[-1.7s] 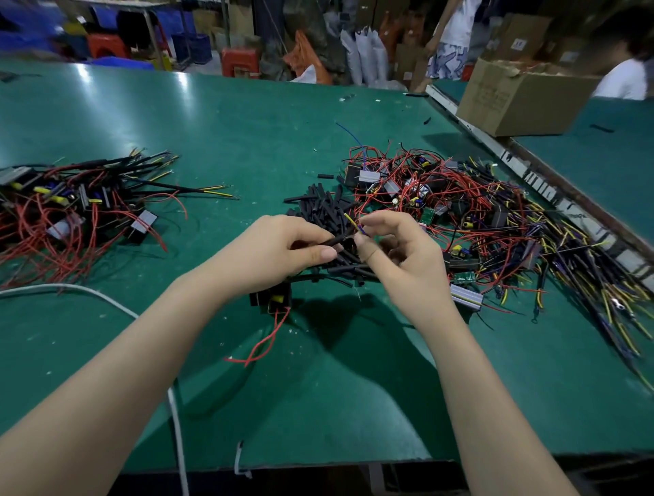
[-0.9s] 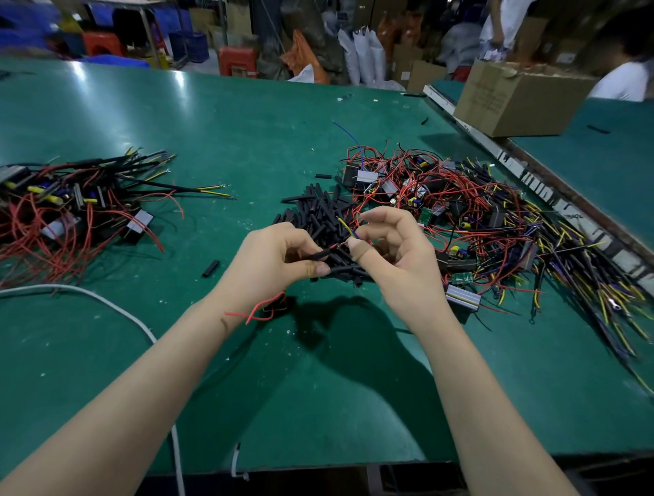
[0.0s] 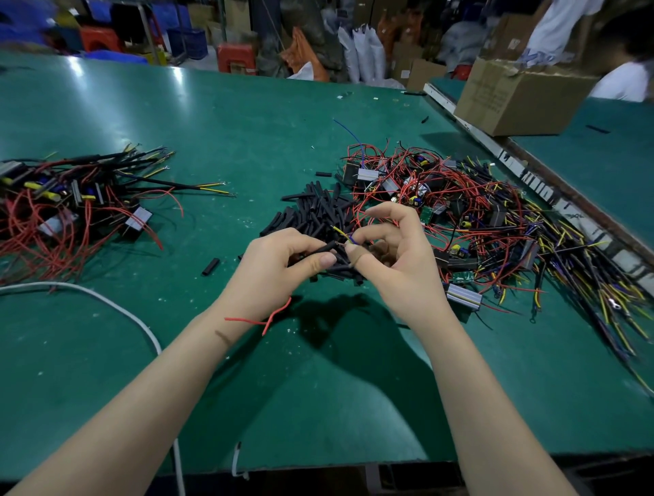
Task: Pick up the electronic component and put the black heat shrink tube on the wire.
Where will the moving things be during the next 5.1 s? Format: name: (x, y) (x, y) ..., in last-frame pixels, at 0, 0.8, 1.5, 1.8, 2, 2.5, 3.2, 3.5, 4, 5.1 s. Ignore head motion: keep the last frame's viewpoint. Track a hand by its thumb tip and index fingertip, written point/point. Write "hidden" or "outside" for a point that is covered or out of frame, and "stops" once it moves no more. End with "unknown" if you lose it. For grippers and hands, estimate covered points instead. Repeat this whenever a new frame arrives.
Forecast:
electronic module with red wires and yellow part: (271, 313) (265, 321) (250, 321) (223, 317) (236, 319) (232, 320) (230, 292) (232, 294) (229, 291) (229, 285)
black cable with yellow and purple leads: (349, 238) (344, 255) (331, 254) (330, 256) (335, 252) (337, 253) (338, 251) (336, 256) (332, 262) (336, 272)
left hand: (332, 256)/(334, 249) (344, 260)/(343, 262) (336, 256)/(327, 259) (308, 250)/(306, 274) (317, 251)/(313, 268) (304, 296)/(321, 289) (317, 246)/(319, 243) (321, 238)/(316, 251) (313, 247)/(312, 249) (314, 255)/(312, 256)
right hand: (345, 245)/(366, 213) (345, 256)/(358, 222) (337, 258)/(347, 228) (336, 259)/(339, 246) (341, 257)/(340, 254) (345, 258)/(334, 248) (347, 261)/(343, 243) (334, 271)/(329, 252) (333, 275)/(318, 251) (320, 271)/(315, 263)

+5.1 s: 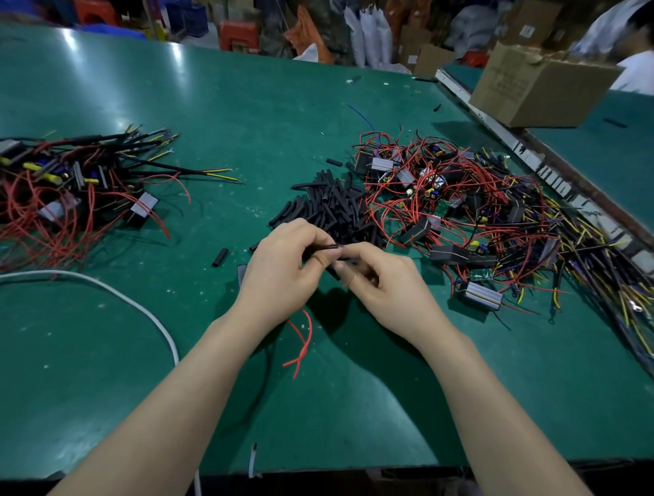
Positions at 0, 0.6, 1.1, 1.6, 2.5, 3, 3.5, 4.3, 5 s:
electronic module with red wires and yellow part: (243, 276) (242, 275) (278, 320) (280, 321) (245, 274) (284, 321) (277, 327) (279, 319) (285, 326)
black cable with yellow and purple leads: (355, 265) (373, 271) (377, 267) (375, 268) (382, 298) (389, 314) (389, 316) (375, 264) (386, 305)
left hand: (331, 246)/(329, 247) (324, 238)/(328, 238) (335, 248)/(346, 246) (329, 242)/(337, 243) (337, 244)/(340, 242) (347, 244)/(348, 250) (343, 264)/(337, 258) (334, 234)/(336, 268) (341, 244)/(345, 242)
right hand: (338, 263)/(333, 255) (348, 258)/(346, 270) (350, 252)/(344, 252) (346, 251)/(343, 252) (348, 238)/(347, 247) (350, 240)/(349, 242) (345, 243)/(336, 255) (348, 242)/(349, 249) (348, 237)/(340, 254)

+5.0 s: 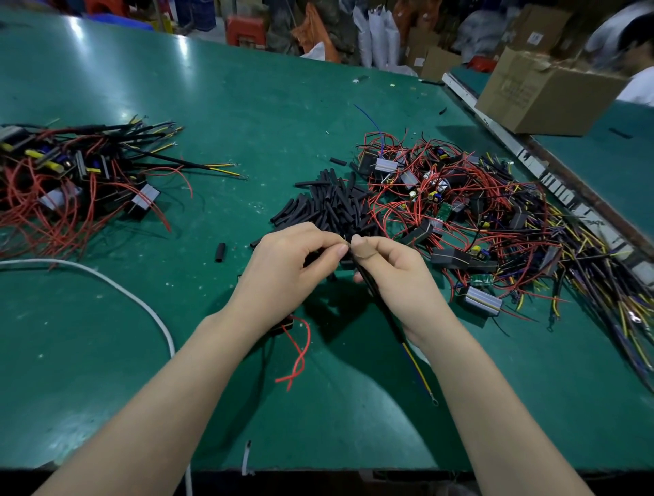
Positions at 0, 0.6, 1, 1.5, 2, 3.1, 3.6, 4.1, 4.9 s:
black cable with yellow and purple leads: (384, 307) (382, 300) (388, 313) (369, 264) (378, 264) (377, 264) (369, 266) (367, 266) (383, 267)
left hand: (342, 244)/(346, 242) (342, 247)/(348, 241) (336, 244)/(334, 231) (337, 242)/(335, 238) (340, 246)/(343, 255) (331, 238)/(333, 248) (332, 246)/(330, 252) (336, 244)/(336, 250) (335, 243)/(334, 247)
right hand: (349, 238)/(340, 254) (357, 226)/(341, 255) (341, 254)/(344, 255) (344, 254)/(348, 254) (355, 245)/(350, 224) (352, 246)/(348, 243) (336, 258)/(341, 262) (334, 273)/(344, 265) (342, 253)/(343, 264)

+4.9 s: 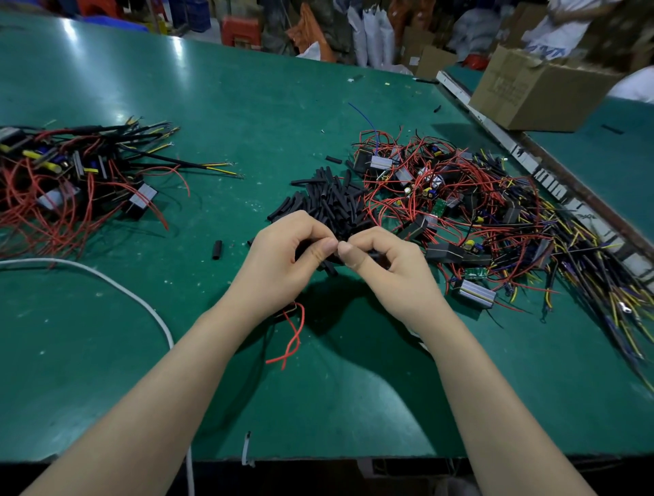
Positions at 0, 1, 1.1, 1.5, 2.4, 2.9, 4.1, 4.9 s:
electronic module with red wires and yellow part: (286, 310) (288, 306) (289, 305) (289, 308) (294, 309) (292, 308) (293, 310) (303, 313)
black cable with yellow and purple leads: (378, 261) (375, 267) (377, 261) (368, 261) stops
left hand: (331, 239)/(330, 242) (327, 227)/(330, 234) (328, 225)/(330, 235) (326, 232)/(327, 236) (335, 237)/(337, 243) (333, 233)/(335, 238) (323, 225)/(324, 231) (323, 232)/(322, 237)
right hand: (338, 248)/(339, 259) (348, 237)/(345, 225) (350, 234)/(349, 224) (340, 242)/(342, 232) (333, 271)/(339, 260) (339, 246)/(348, 243) (382, 212)/(377, 221) (342, 239)/(341, 238)

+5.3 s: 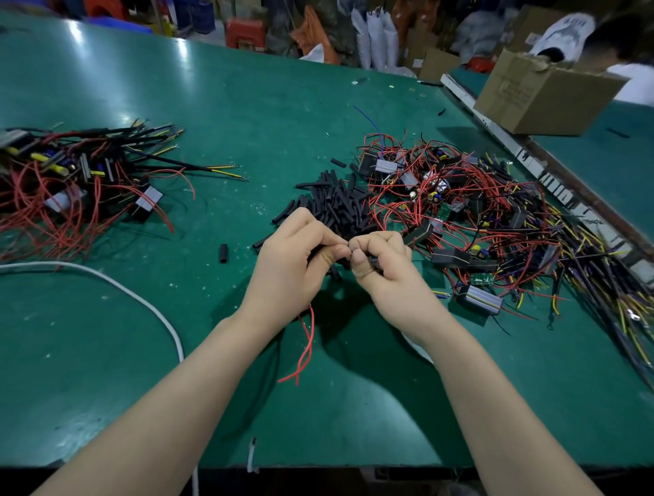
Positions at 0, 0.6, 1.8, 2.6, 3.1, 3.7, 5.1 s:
electronic module with red wires and yellow part: (304, 315) (298, 312) (235, 315) (250, 333) (260, 337) (242, 309) (182, 199)
black cable with yellow and purple leads: (374, 264) (381, 258) (342, 258) (354, 258) (357, 259) (374, 261) outside
left hand: (336, 241)/(333, 243) (333, 229)/(336, 234) (276, 274)/(278, 236) (320, 254)/(312, 247) (324, 254)/(316, 245) (268, 218)/(279, 216) (179, 30)/(196, 40)
right hand: (347, 251)/(342, 259) (354, 240)/(354, 241) (341, 258)/(331, 244) (344, 251)/(334, 238) (348, 247)/(338, 241) (356, 245)/(360, 226) (180, 217)/(199, 187)

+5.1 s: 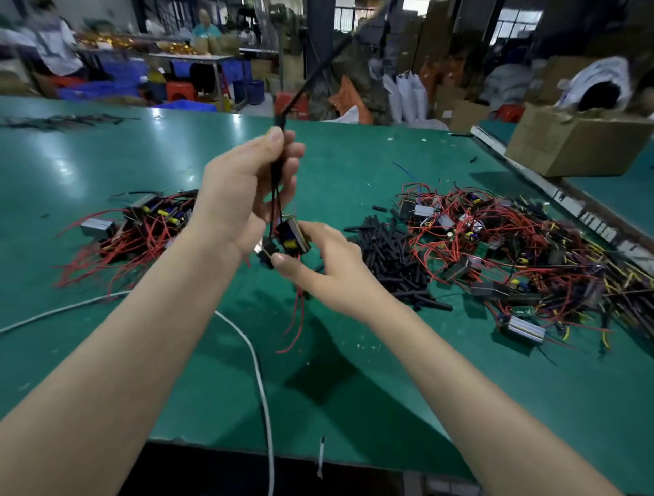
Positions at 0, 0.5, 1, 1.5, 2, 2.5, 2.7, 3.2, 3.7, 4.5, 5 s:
electronic module with red wires and yellow part: (288, 240) (229, 228) (204, 209) (207, 225) (229, 232) stops
black cable with yellow and purple leads: (315, 77) (158, 136) (206, 107) (256, 190) (264, 196) stops
electronic module with silver heat sink: (525, 329) (525, 329) (525, 329) (525, 329) (525, 329) (525, 329) (525, 329) (525, 329) (491, 333) (436, 338) (405, 301)
left hand: (282, 132)/(293, 138) (192, 170)/(184, 166) (196, 131)/(208, 151) (235, 209)/(237, 203) (288, 225)/(292, 218) (298, 226)/(300, 224) (335, 221)/(337, 220) (375, 240)/(381, 234) (390, 262)/(398, 253) (451, 293)/(468, 295) (410, 261)/(425, 244)
right hand: (271, 254)/(280, 233) (224, 246)/(255, 239) (209, 237)/(215, 240) (220, 273)/(223, 274) (262, 242)/(265, 265) (323, 247)/(318, 239) (381, 242)/(374, 233) (410, 260)/(411, 240) (454, 292)/(457, 285) (441, 332)/(433, 328) (518, 309)/(516, 287)

